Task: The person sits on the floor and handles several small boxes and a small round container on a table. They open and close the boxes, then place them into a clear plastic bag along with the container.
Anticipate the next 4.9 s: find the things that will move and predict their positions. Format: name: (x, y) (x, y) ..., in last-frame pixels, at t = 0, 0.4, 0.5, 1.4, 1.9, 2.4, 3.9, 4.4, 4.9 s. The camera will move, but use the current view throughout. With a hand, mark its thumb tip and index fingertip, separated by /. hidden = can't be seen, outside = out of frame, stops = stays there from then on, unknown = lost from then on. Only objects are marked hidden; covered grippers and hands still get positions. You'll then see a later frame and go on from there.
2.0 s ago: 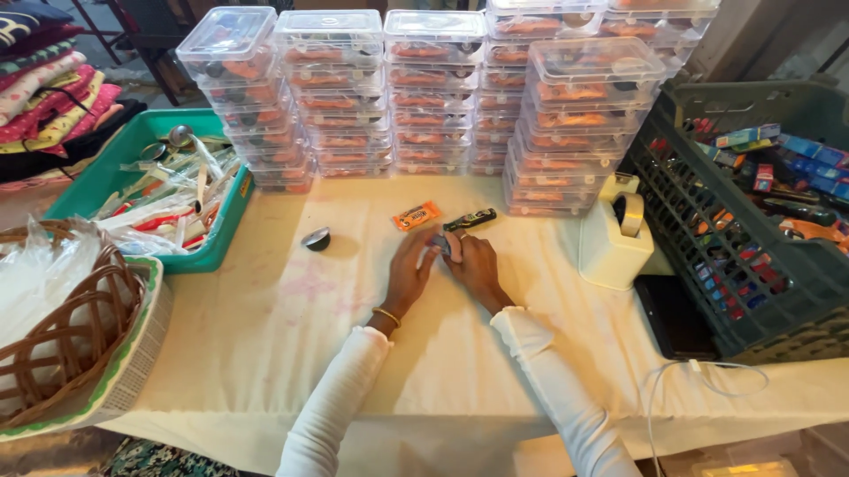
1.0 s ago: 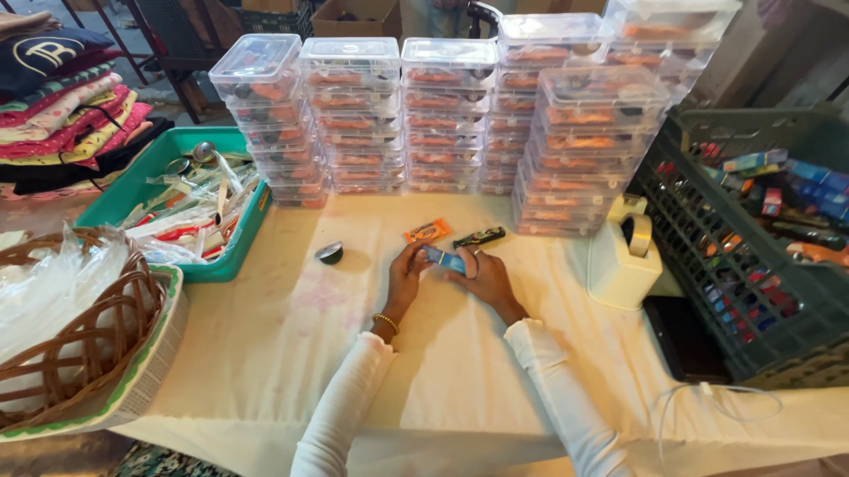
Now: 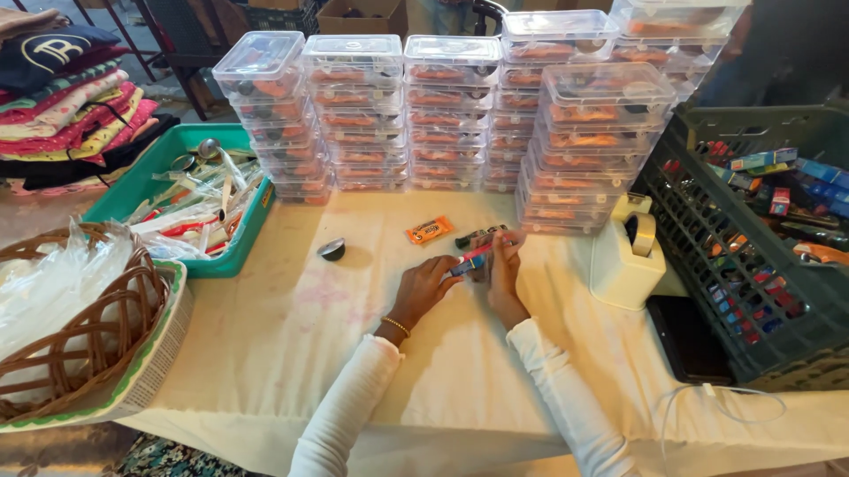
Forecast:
red and blue toothpaste box: (472, 262) (468, 265) (472, 263) (448, 256) (435, 256) (448, 257) (443, 235) (455, 240) (438, 246)
small pinkish-brown cloth: (504, 245) (495, 253) (498, 254) (460, 259) (459, 257) (473, 251) (435, 252) (442, 249) (448, 248)
left hand: (463, 279)/(455, 261) (455, 268)/(457, 268) (454, 268)/(458, 268) (447, 260)/(448, 239) (415, 242)/(417, 236) (421, 250)/(425, 244) (417, 254)/(435, 256) (442, 257)/(455, 249) (434, 256)/(449, 273)
right hand: (498, 233)/(492, 237) (510, 231)/(495, 235) (519, 229)/(500, 236) (450, 266)/(457, 252) (453, 253)/(453, 248) (473, 243)/(465, 245) (433, 277)/(438, 250) (450, 260)/(447, 232) (443, 266)/(436, 251)

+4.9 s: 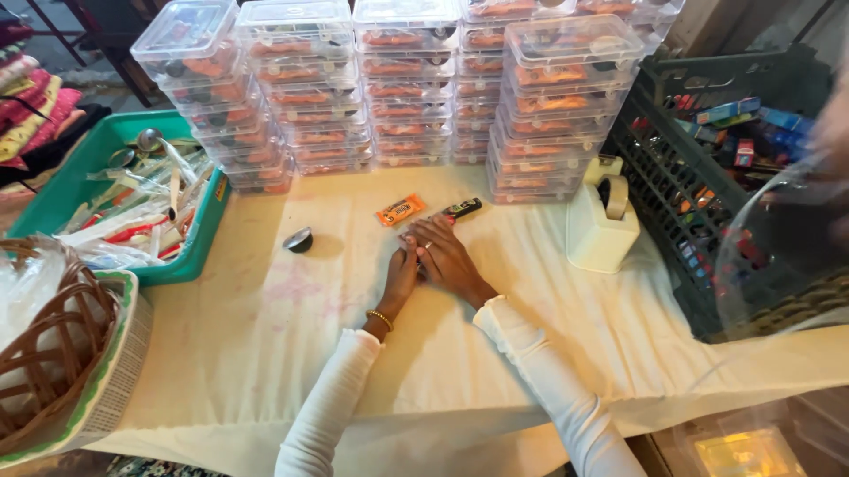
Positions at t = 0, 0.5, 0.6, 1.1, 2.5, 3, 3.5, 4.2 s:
red and blue toothpaste box: (412, 227) (396, 235) (394, 234) (422, 234) (414, 237) (402, 234) (442, 228) (462, 243)
small pinkish-brown cloth: (422, 229) (415, 239) (418, 236) (434, 233) (444, 231) (430, 236) (451, 230) (479, 221)
left hand: (409, 237)/(425, 253) (406, 233)/(399, 228) (398, 229)/(394, 224) (426, 247)/(417, 225) (407, 244)/(404, 228) (399, 234)/(392, 216) (447, 255)/(433, 217) (466, 271)/(453, 260)
right hand: (418, 248)/(410, 232) (421, 248)/(419, 227) (420, 248)/(420, 227) (433, 239)/(432, 220) (451, 230)/(437, 229) (423, 238)/(429, 230) (448, 232)/(459, 211) (489, 211)/(493, 202)

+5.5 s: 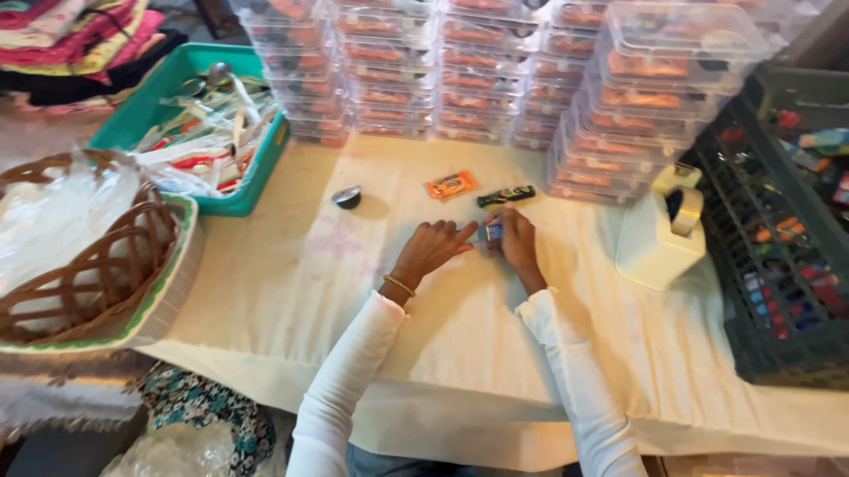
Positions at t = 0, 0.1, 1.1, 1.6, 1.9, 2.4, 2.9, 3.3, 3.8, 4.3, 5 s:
red and blue toothpaste box: (488, 232) (480, 225) (325, 180) stops
orange packet: (451, 184) (451, 184) (447, 194) (418, 182) (416, 179) (442, 175) (469, 171) (431, 172) (426, 177) (424, 178) (439, 169)
small pinkish-brown cloth: (496, 219) (505, 219) (454, 190) (429, 175) (422, 168) (449, 176) (476, 184) hidden hidden hidden (441, 181)
left hand: (469, 247)/(468, 223) (456, 240)/(452, 218) (426, 237)/(507, 240) unknown
right hand: (511, 203)/(492, 221) (518, 201)/(497, 216) (468, 201)/(469, 191) (429, 198)/(427, 176) (428, 194)/(422, 169) (431, 217)/(429, 200) (458, 182)/(477, 167) (438, 201)/(435, 174) (443, 202)/(435, 178) (443, 203)/(434, 180) (448, 202)/(441, 177)

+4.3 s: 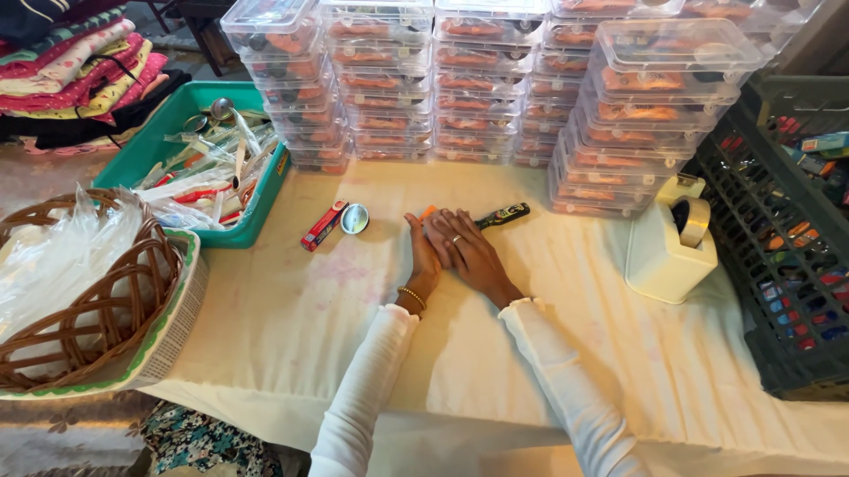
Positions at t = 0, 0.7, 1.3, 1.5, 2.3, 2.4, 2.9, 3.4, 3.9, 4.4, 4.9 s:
orange packet: (428, 215) (443, 204) hidden hidden (446, 244) (449, 246) (461, 256) (474, 267) (455, 220) (446, 217) (454, 225)
small pinkish-brown cloth: hidden (446, 217) (451, 225) (460, 225) (456, 227) (460, 233) (459, 228) (476, 238) (469, 230) (462, 231) (470, 231)
left hand: (406, 216)/(440, 206) (418, 216)/(443, 225) (428, 223)/(454, 222) (438, 220)/(469, 231) (424, 216)/(454, 214) (436, 219)/(461, 224) (449, 226)/(458, 247) (483, 256)/(484, 238) (447, 215)/(470, 218) (442, 217)/(451, 214) (442, 218)/(456, 213)
right hand: (448, 240)/(438, 216) (453, 238)/(446, 213) (463, 233)/(456, 208) (471, 228)/(464, 204) (462, 229)/(458, 203) (467, 225)/(463, 203) (461, 233)/(461, 216) (476, 221)/(470, 222) (471, 224)/(474, 201) (468, 226)/(467, 202) (476, 221)/(470, 207)

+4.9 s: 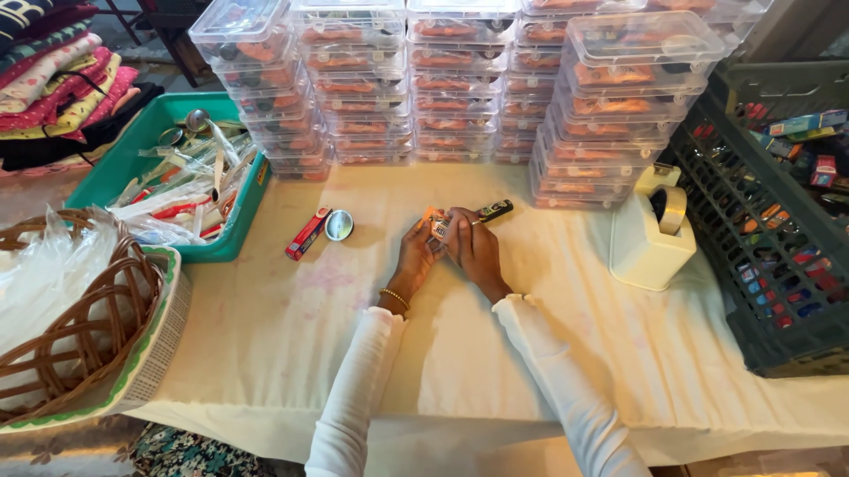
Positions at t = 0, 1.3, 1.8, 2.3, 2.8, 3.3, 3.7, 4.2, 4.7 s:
orange packet: (438, 227) (419, 215) (423, 215) (443, 248) (441, 249) (447, 242) (452, 236) (433, 214) hidden
small pinkish-brown cloth: (454, 232) (436, 226) (443, 224) (443, 215) (445, 211) (429, 213) (453, 217) (445, 221) (461, 214)
left hand: (427, 220)/(440, 215) (416, 218)/(430, 217) (417, 219)/(423, 216) (434, 224)/(441, 229) (424, 217)/(440, 230) (397, 212)/(428, 208) (446, 232)/(445, 213) (431, 227)/(413, 201) (463, 250)/(466, 225)
right hand: (460, 221)/(453, 208) (444, 236)/(439, 211) (451, 228)/(446, 208) (456, 222)/(453, 202) (444, 230)/(437, 205) (432, 240)/(424, 212) (464, 217)/(460, 201) (449, 224)/(450, 201) (477, 213)/(463, 196)

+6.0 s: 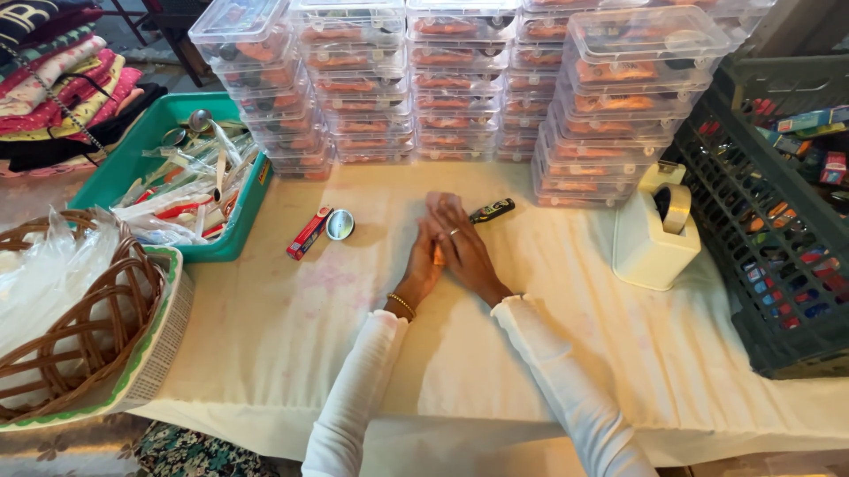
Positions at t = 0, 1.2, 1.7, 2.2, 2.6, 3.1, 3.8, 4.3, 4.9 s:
orange packet: (438, 252) (422, 207) (443, 252) (433, 214) (431, 215) (427, 217) (431, 223) (434, 228) hidden
small pinkish-brown cloth: (438, 211) (421, 223) (453, 229) (422, 231) (435, 231) (419, 239) (427, 228) (448, 222) (445, 226)
left hand: (428, 230)/(444, 229) (379, 220)/(427, 207) (426, 224)/(453, 230) (388, 219)/(430, 211) (395, 222)/(444, 221) (384, 218)/(430, 212) (399, 219)/(438, 214) (432, 233)/(426, 210) (435, 229)/(451, 229)
right hand: (442, 234)/(435, 208) (428, 249)/(417, 221) (451, 226)/(453, 213) (426, 249)/(419, 227) (435, 237)/(433, 213) (427, 252)/(416, 233) (430, 244)/(427, 217) (449, 231)/(457, 202) (451, 228)/(447, 201)

